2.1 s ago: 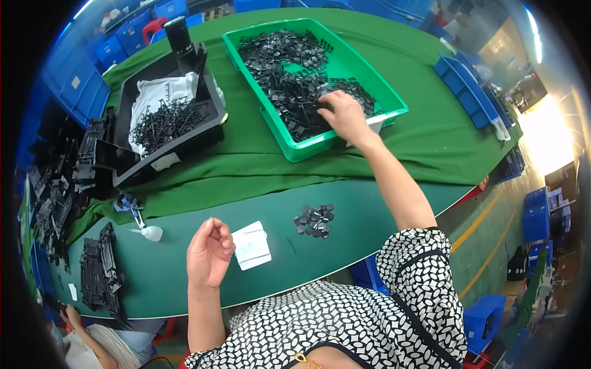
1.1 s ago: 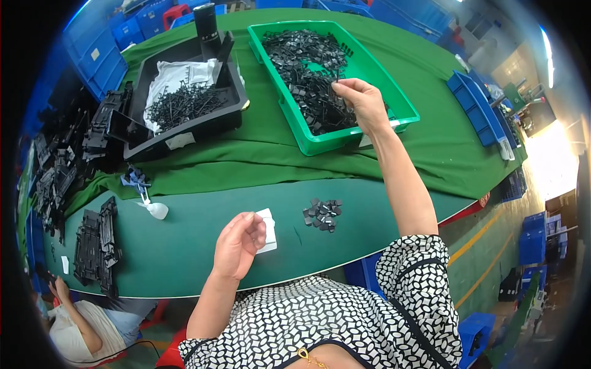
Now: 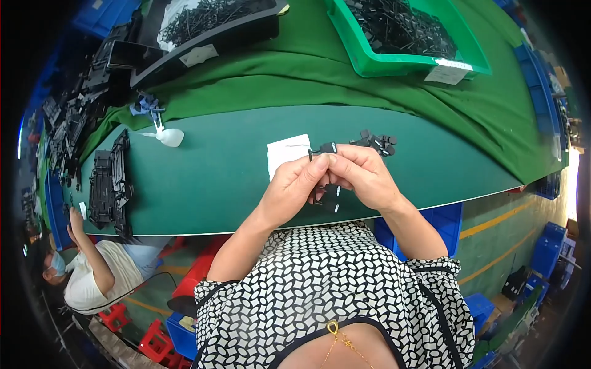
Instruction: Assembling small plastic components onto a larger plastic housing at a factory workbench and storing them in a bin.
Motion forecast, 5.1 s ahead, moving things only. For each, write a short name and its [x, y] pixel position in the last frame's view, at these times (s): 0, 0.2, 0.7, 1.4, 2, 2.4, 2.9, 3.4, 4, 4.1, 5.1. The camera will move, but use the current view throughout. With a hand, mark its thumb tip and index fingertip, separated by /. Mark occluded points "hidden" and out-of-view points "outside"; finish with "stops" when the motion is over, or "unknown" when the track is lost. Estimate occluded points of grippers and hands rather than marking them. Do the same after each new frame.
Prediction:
black plastic sprue with square caps: [326, 173] [324, 175] [301, 169] [321, 190] [311, 174] [323, 171] [286, 138] [329, 153] [324, 140] [301, 117] hidden
left hand: [319, 157]/[327, 183] [315, 152]/[324, 186] [301, 145]/[299, 186] [314, 156]/[320, 196] [310, 135]/[313, 170] [318, 156]/[322, 183] [291, 137]/[295, 168] [328, 144]/[325, 172] [329, 154]/[318, 177] [297, 124]/[292, 153] [263, 86]/[273, 99]
right hand: [331, 157]/[327, 178] [333, 154]/[332, 177] [354, 151]/[354, 175] [336, 160]/[340, 188] [319, 176]/[322, 197] [336, 163]/[331, 187] [357, 161]/[354, 188] [342, 157]/[336, 188] [370, 152]/[378, 186] [399, 136]/[396, 168] [401, 33]/[411, 32]

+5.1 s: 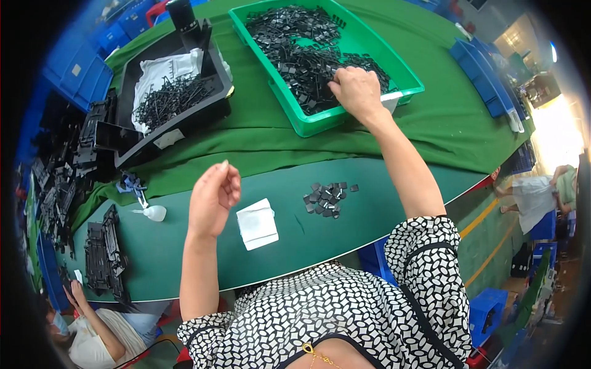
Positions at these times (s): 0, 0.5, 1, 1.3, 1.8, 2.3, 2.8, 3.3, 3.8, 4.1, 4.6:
bunch of black sprues with square caps: [331, 83] [329, 77] [319, 81] [286, 139] [268, 186] [279, 211] [270, 205] [268, 209] [287, 231] [281, 236] [286, 240]
left hand: [222, 165]/[232, 175] [244, 182]/[252, 194] [282, 177]/[288, 186] [300, 174]/[286, 168] [269, 205]/[275, 203] [271, 208]/[280, 212] [259, 205]/[269, 214] [264, 209]/[272, 215] [279, 219]/[289, 228] [270, 217]/[284, 236] [281, 219]/[295, 232]
right hand: [332, 85]/[340, 81] [335, 74]/[339, 76] [328, 77]/[330, 81] [292, 155]/[295, 157] [282, 207]/[291, 204] [293, 191]/[298, 202] [290, 206]/[291, 224] [292, 226]/[304, 231] [289, 209]/[294, 231] [300, 209]/[297, 233] [295, 212]/[299, 234]

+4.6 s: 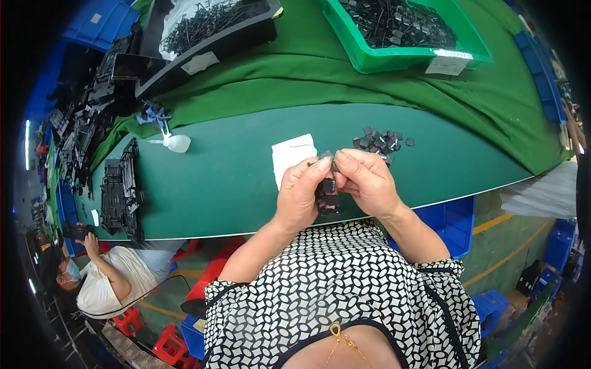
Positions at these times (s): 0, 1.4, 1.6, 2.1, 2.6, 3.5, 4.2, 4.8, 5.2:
bunch of black sprues with square caps: [327, 187] [286, 176] [312, 176] [321, 180] [262, 161] [311, 156] [325, 150] [323, 169] [325, 173]
left hand: [326, 161]/[339, 179] [267, 132]/[281, 163] [288, 137]/[310, 166] [312, 155]/[325, 172] [258, 137]/[258, 157] [302, 138]/[321, 147] [323, 162]/[319, 177] [317, 152]/[325, 170] [321, 161]/[328, 178]
right hand: [344, 155]/[344, 183] [354, 139]/[349, 162] [328, 150]/[322, 176] [327, 153]/[327, 175] [373, 135]/[375, 166] [323, 153]/[318, 169] [339, 147]/[338, 170] [334, 161]/[328, 181] [334, 158]/[325, 179]

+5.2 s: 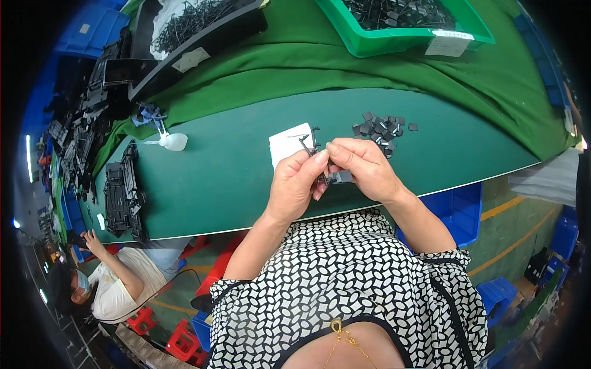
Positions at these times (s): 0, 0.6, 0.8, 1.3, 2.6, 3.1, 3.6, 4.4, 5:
bunch of black sprues with square caps: [325, 163] [299, 150] [305, 144] [304, 134] [320, 147] [325, 148] [325, 152] [275, 130] [265, 100]
left hand: [320, 150]/[329, 168] [290, 135]/[299, 156] [297, 132]/[310, 145] [303, 135]/[315, 136] [316, 142]/[330, 141] [325, 145]/[327, 151] [320, 142]/[325, 168] [290, 134]/[292, 168] [268, 96]/[276, 124]
right hand: [333, 147]/[325, 169] [352, 134]/[345, 153] [342, 135]/[324, 161] [332, 142]/[326, 165] [333, 170]/[333, 166] [342, 161]/[337, 164] [338, 154]/[341, 175] [376, 122]/[375, 150] [429, 94]/[399, 93]

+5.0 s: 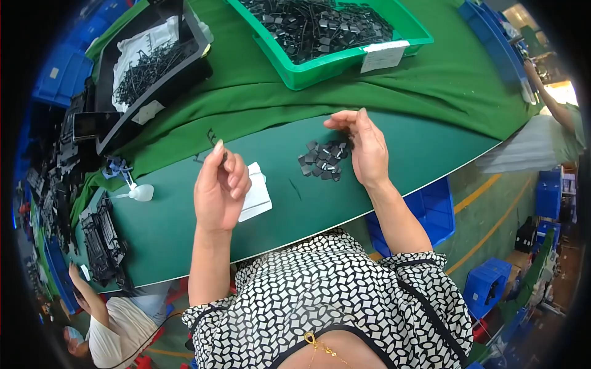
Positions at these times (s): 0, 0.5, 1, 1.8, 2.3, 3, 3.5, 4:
bunch of black sprues with square caps: [212, 149] [143, 62] hidden hidden hidden hidden hidden hidden
black plastic sprue with square caps: hidden hidden [330, 33] [287, 181] [283, 214] [260, 201] [280, 204] [241, 204]
left hand: [215, 145]/[225, 170] [131, 55]/[164, 51] [188, 133]/[207, 129] [274, 162]/[288, 177] [273, 180]/[287, 204] [239, 167]/[259, 187] [265, 180]/[278, 200] [236, 174]/[243, 199]
right hand: [366, 111]/[338, 116] [368, 101]/[353, 104] [340, 28]/[342, 23] [289, 154]/[279, 145] [285, 177]/[289, 197] [288, 166]/[285, 190] [280, 176]/[285, 197] [305, 157]/[314, 182]

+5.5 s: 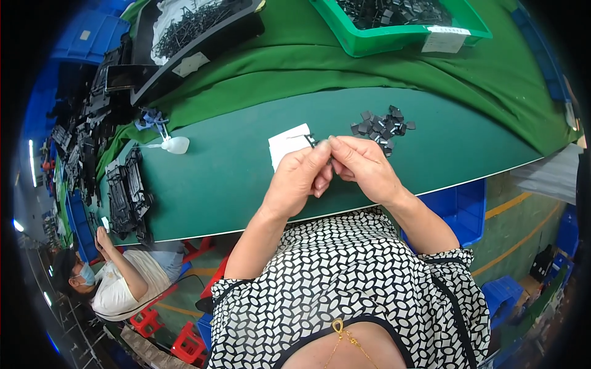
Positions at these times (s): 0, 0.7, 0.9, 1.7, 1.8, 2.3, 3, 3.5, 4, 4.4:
black plastic sprue with square caps: [319, 150] [236, 36] [183, 0] hidden hidden hidden hidden hidden hidden hidden
black plastic sprue with square caps: hidden hidden hidden [370, 84] [361, 121] [303, 161] [323, 174] [319, 170] [285, 157] [312, 156]
left hand: [318, 141]/[327, 170] [239, 35]/[235, 66] outside [317, 51]/[332, 76] [345, 85]/[350, 106] [294, 119]/[296, 150] [302, 139]/[313, 169] [300, 129]/[313, 159] [286, 137]/[291, 164] [303, 133]/[315, 161]
right hand: [336, 138]/[338, 167] [396, 107]/[385, 111] [398, 86]/[393, 82] [388, 51]/[387, 62] [374, 85]/[375, 100] [365, 128]/[367, 147] [336, 140]/[332, 163] [334, 143]/[322, 167] [355, 128]/[354, 155] [336, 148]/[325, 170]

